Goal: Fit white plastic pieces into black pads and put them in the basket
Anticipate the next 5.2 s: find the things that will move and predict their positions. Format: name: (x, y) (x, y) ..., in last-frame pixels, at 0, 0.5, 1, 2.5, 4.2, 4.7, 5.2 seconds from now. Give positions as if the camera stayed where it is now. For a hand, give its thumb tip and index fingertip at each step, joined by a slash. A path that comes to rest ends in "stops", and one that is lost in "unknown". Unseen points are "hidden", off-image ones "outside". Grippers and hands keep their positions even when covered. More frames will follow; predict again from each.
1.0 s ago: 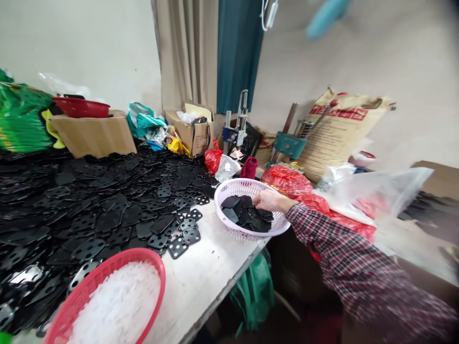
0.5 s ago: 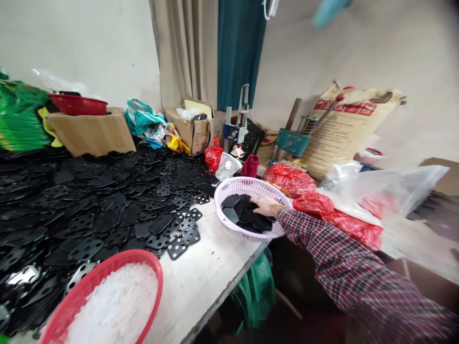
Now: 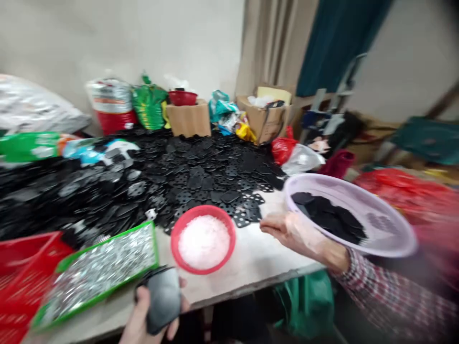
stack of black pads: (159, 298) (149, 308) (169, 284) (162, 278) (165, 277) (139, 278) (127, 325)
black plastic pad: hidden hidden hidden hidden hidden (147, 275) (136, 321)
left hand: (149, 287)/(180, 286) (139, 296)/(169, 285) (164, 274)/(178, 261) (173, 281)/(175, 295) (193, 289)/(177, 266) (132, 273)/(147, 252) (122, 314)/(144, 295)
right hand: (266, 225)/(264, 232) (237, 225)/(234, 229) (202, 260)/(205, 257) (201, 246)/(197, 252) (166, 259)/(156, 247) (197, 238)/(194, 236) (192, 243)/(193, 248)

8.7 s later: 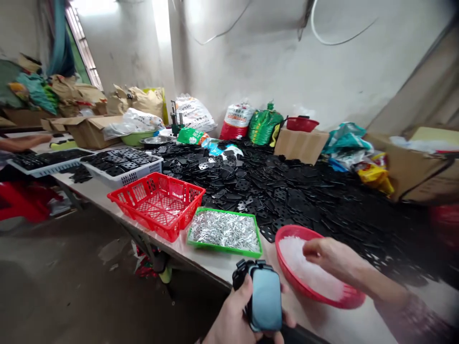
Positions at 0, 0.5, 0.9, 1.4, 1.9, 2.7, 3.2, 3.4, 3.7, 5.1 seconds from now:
stack of black pads: (258, 294) (289, 267) (301, 269) (305, 270) (307, 271) (314, 281) (325, 292) (328, 283) (316, 272) (302, 273)
black plastic pad: (266, 298) (296, 269) (320, 275) (322, 278) (327, 280) (334, 293) (349, 304) (355, 298) outside hidden
left hand: (245, 271)/(286, 290) (282, 252)/(308, 262) (315, 267)/(317, 272) (325, 275)/(318, 271) (321, 262)/(323, 270) (321, 265)/(339, 288) (324, 268)/(355, 306) (341, 273)/(352, 292) (319, 257)/(320, 259) (318, 270)/(308, 265)
right hand: (310, 253)/(303, 257) (317, 263)/(315, 272) (336, 255)/(332, 258) (341, 262)/(336, 267) (357, 268)/(340, 248) (367, 281)/(344, 263) (391, 289)/(355, 275) (374, 286)/(355, 262) outside (335, 261)/(332, 262)

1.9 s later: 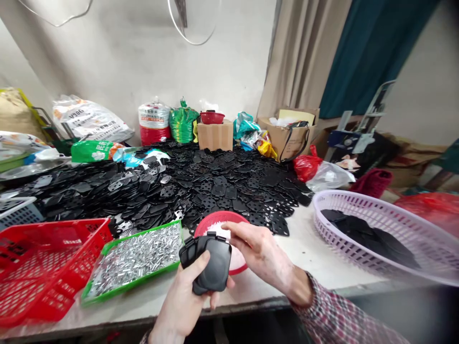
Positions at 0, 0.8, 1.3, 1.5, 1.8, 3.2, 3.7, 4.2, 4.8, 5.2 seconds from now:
stack of black pads: (202, 264) (209, 269) (216, 274) (216, 266) (209, 260) (199, 268) (204, 275) (205, 276) (210, 291) (206, 272)
black plastic pad: (214, 263) (218, 273) (225, 278) (232, 267) (297, 225) hidden hidden hidden hidden hidden
black plastic pad: hidden hidden hidden hidden (214, 257) (213, 266) (217, 277) (220, 280) (232, 308) (286, 232)
left hand: (210, 249)/(219, 252) (213, 250)/(229, 261) (216, 251)/(238, 271) (222, 251)/(236, 259) (206, 246)/(217, 242) (209, 258)/(208, 254) (213, 265)/(211, 257) (217, 270)/(214, 262) (224, 287)/(226, 279) (204, 256)/(218, 252)
right hand: (232, 239)/(219, 229) (234, 249)/(220, 242) (239, 251)/(226, 249) (239, 250)/(231, 235) (310, 217)/(303, 206) (221, 241)/(221, 242) (221, 248)/(220, 246) (228, 251)/(217, 241) (230, 266)/(221, 272) (296, 219)/(289, 212)

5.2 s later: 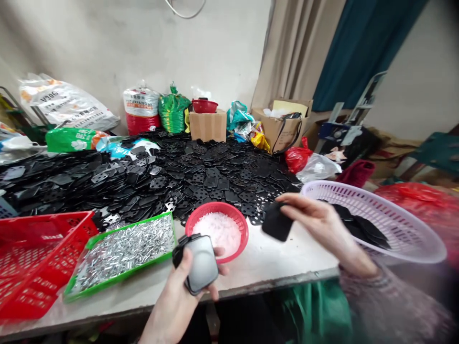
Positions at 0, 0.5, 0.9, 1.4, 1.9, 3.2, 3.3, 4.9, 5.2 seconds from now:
stack of black pads: (196, 262) (187, 256) (182, 256) (189, 256) (189, 258) (194, 260) (197, 267) stops
black plastic pad: (202, 262) (198, 253) (194, 253) (205, 255) (205, 258) (209, 262) (211, 273) (337, 205) hidden
left hand: (194, 247)/(209, 242) (195, 247)/(190, 242) (190, 247)/(187, 243) (203, 248)/(197, 244) (204, 249)/(199, 246) (210, 254)/(205, 247) (210, 260)/(208, 249) (196, 246)/(210, 246) (211, 254)/(206, 250)
right hand: (287, 208)/(280, 201) (240, 235)/(236, 239) (222, 239)/(218, 242) (210, 232)/(207, 237) (215, 232)/(210, 239) (219, 236)/(216, 243) (217, 251)/(216, 251) (341, 190)/(331, 184) (253, 230)/(246, 231)

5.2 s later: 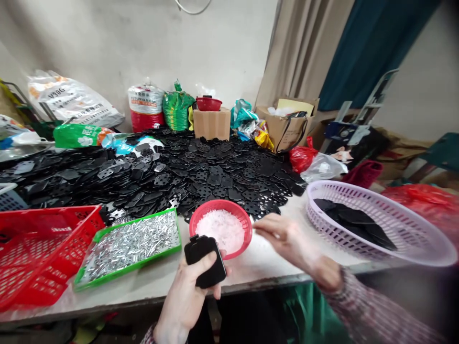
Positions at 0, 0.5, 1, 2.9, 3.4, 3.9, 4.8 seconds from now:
stack of black pads: (205, 261) (194, 253) (201, 251) hidden (203, 249) (204, 244) hidden
black plastic pad: (210, 263) (201, 252) (209, 251) (214, 240) (217, 242) (218, 238) hidden
left hand: (215, 250)/(210, 246) (197, 242)/(199, 236) (208, 242)/(206, 238) unknown
right hand: (257, 228)/(250, 229) (225, 238)/(222, 242) (213, 226)/(213, 225) (210, 261)/(214, 218) (229, 231)/(219, 223) (219, 252)/(221, 226) (252, 227)/(246, 227)

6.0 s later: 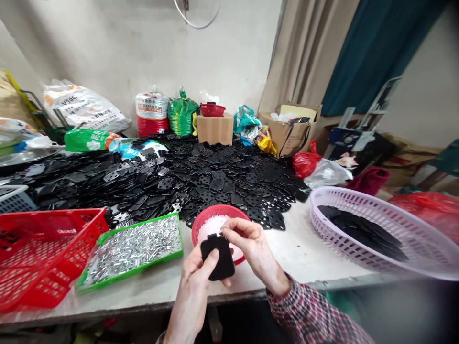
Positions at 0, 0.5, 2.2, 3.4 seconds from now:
black plastic pad: (217, 257) (217, 256) (359, 212) hidden
left hand: (218, 249)/(224, 241) (218, 249)/(219, 236) (230, 248)/(234, 248) (197, 261)/(197, 246)
right hand: (223, 230)/(224, 237) (226, 233)/(227, 242) (349, 198)/(341, 192) (251, 188)/(248, 188)

